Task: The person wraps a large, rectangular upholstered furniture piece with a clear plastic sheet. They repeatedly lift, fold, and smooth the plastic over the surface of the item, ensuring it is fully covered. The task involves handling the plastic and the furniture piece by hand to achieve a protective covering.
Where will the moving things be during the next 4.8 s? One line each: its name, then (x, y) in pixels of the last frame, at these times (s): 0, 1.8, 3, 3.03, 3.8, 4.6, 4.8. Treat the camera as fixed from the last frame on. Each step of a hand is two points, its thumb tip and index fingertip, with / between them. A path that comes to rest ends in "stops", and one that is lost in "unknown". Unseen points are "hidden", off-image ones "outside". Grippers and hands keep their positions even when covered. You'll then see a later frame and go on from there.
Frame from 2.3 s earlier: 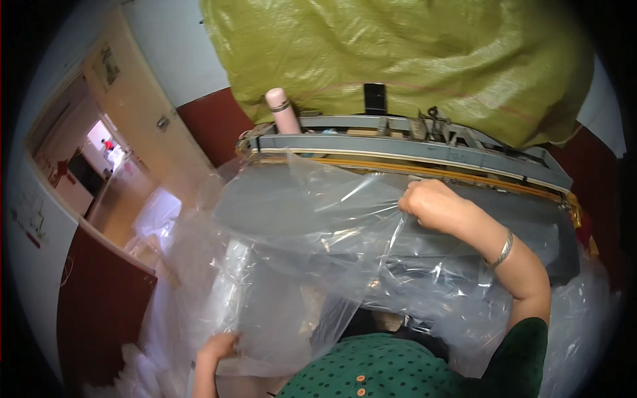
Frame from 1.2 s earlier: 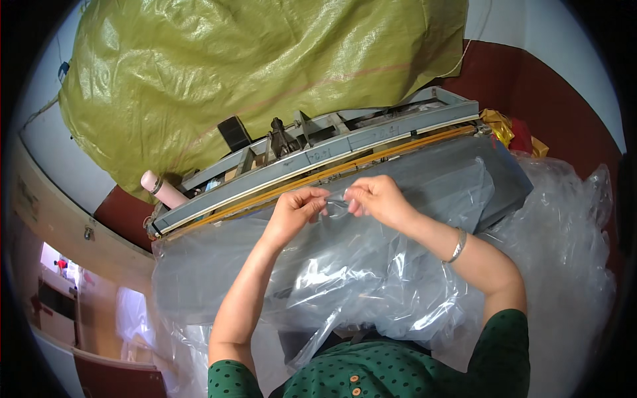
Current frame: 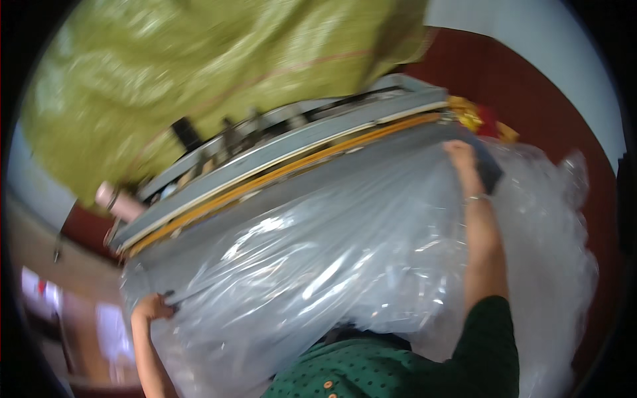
clear plastic sheet: (328, 264) (302, 267) (277, 269) (269, 268) (286, 292) (297, 280) (294, 273)
left hand: (172, 311)/(166, 305) (153, 253)/(155, 253) (152, 251)/(150, 250) (150, 254)/(149, 254) (199, 307)/(182, 291) (163, 253)/(163, 255) (149, 252)/(151, 254)
right hand: (447, 145)/(449, 145) (474, 127)/(473, 127) (408, 110)/(413, 106) (395, 107)/(399, 102) (448, 161)/(455, 164) (454, 149)/(456, 153) (427, 132)/(427, 136)

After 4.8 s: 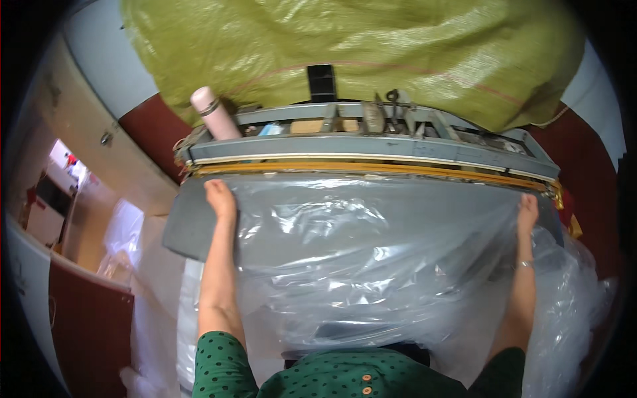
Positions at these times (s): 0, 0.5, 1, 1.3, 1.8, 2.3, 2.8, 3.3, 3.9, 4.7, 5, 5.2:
clear plastic sheet: (373, 269) (369, 258) (380, 266) (400, 293) (408, 283) (362, 281) (406, 296) (387, 295) (374, 293) (334, 293) (354, 278) (358, 274)
left hand: (218, 179)/(219, 182) (213, 171)/(213, 174) (219, 183)/(216, 183) (181, 277)/(177, 274) (293, 336)/(294, 334) (183, 221)/(180, 201) (404, 158)/(398, 149) (388, 159)/(376, 158) (281, 340)/(290, 338) (122, 172)/(117, 173) (199, 200)/(180, 188) (195, 193)/(188, 183)
right hand: (526, 195)/(524, 198) (522, 184)/(523, 187) (542, 202)/(549, 198) (569, 257)/(579, 260) (543, 190)/(541, 185) (424, 154)/(428, 162) (451, 170)/(457, 152) (404, 171)/(389, 140) (551, 218)/(550, 215) (571, 235)/(569, 236) (558, 233)/(559, 239) (560, 236)/(561, 241)

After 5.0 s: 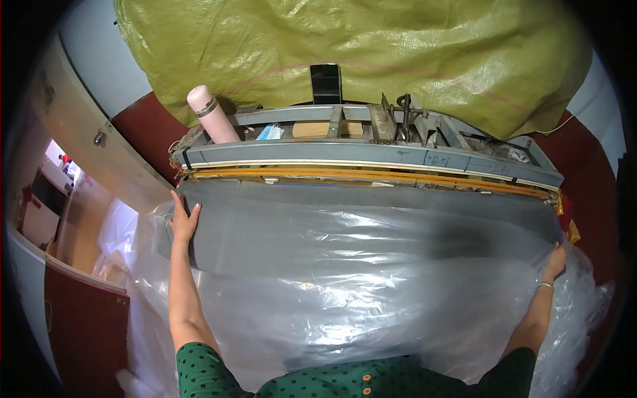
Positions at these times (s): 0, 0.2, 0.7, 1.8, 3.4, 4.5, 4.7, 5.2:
clear plastic sheet: (358, 289) (362, 285) (422, 297) (418, 308) (359, 300) (393, 290) (401, 287) (390, 271)
left hand: (193, 207)/(172, 194) (188, 199)/(181, 188) (385, 242)/(386, 237) (250, 310)/(232, 269) (213, 258)/(207, 244) (258, 190)/(254, 189) (215, 171)/(218, 175) (214, 171)/(214, 177)
right hand: (557, 237)/(557, 243) (559, 239)/(560, 245) (551, 234)/(551, 241) (555, 234)/(553, 239) (553, 233)/(553, 236) (574, 247)/(570, 247) (567, 213)/(565, 220) (534, 188)/(534, 193)

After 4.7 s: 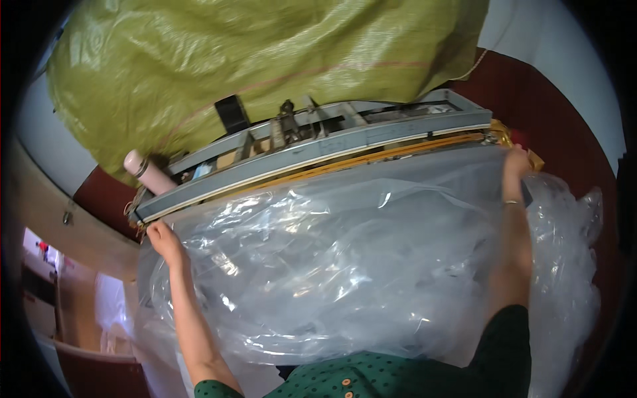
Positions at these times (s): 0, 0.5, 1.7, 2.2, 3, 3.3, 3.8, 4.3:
clear plastic sheet: (343, 274) (336, 263) (276, 309) (350, 293) (285, 303) (327, 286) (376, 280) (368, 282)
left hand: (162, 221)/(166, 224) (167, 222)/(169, 227) (148, 288)/(146, 286) (221, 334)/(220, 331) (79, 280)/(72, 277) (160, 269)/(145, 260) (298, 318)/(307, 313) (225, 312)/(242, 313)
right hand: (514, 144)/(515, 152) (468, 135)/(470, 140) (193, 255)/(201, 245) (502, 179)/(505, 182) (531, 162)/(536, 168) (516, 173)/(521, 178) (511, 171)/(515, 177) (506, 169)/(510, 173)

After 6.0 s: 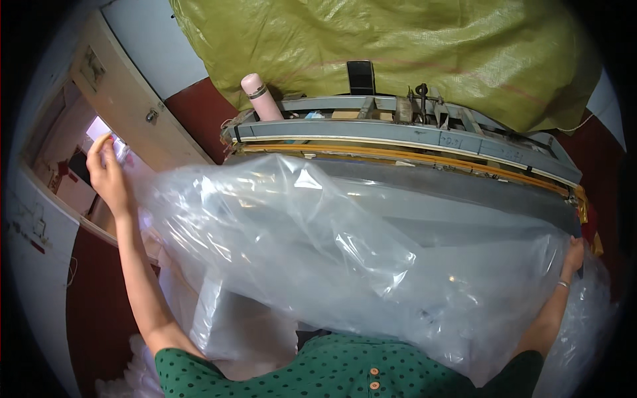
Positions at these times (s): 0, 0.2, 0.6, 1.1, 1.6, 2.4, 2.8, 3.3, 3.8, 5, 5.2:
clear plastic sheet: (348, 259) (363, 284) (368, 284) (372, 283) (370, 284) (366, 277) (369, 277) (373, 274) (380, 277) (414, 249) (403, 244)
left hand: (109, 143)/(110, 136) (253, 300)/(260, 289) (277, 228)/(277, 219) (289, 234)/(289, 226) (279, 263)/(272, 259) (262, 214)/(258, 197) (269, 207)/(267, 205) (287, 197)/(281, 189) (297, 180)/(292, 179) (262, 148)/(260, 151) (254, 153)/(252, 154)
right hand: (574, 237)/(576, 241) (569, 232)/(571, 239) (572, 232)/(574, 240) (573, 235)/(575, 242) (573, 234)/(575, 242) (573, 235)/(575, 243) (573, 235)/(575, 243) (574, 237)/(576, 246) (582, 245)/(582, 248) (559, 192)/(560, 195) (562, 197)/(564, 196)

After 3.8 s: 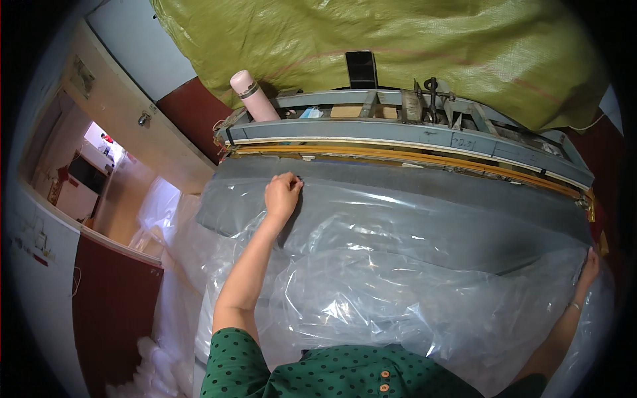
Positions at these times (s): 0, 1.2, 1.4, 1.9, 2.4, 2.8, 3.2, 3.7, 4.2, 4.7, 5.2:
clear plastic sheet: (388, 284) (424, 256) (413, 251) (376, 262) (359, 281) (407, 311) (419, 290) (418, 290) (479, 318) (487, 323) (470, 324)
left hand: (300, 183)/(295, 183) (262, 149)/(260, 152) (254, 154)/(252, 155) (251, 171)/(248, 169) (255, 253)/(252, 249) (229, 258)/(230, 253) (178, 170)/(176, 174) (242, 180)/(240, 174) (460, 390)/(464, 383) (469, 356)/(468, 352) (433, 354)/(453, 330)
right hand: (592, 249)/(591, 251) (571, 194)/(572, 197) (574, 198)/(576, 198) (491, 122)/(492, 119) (374, 195)/(382, 192) (586, 271)/(587, 278) (588, 279)/(588, 286) (585, 271)/(584, 277) (572, 283)/(569, 286) (566, 287)/(562, 288) (564, 272)/(561, 272)

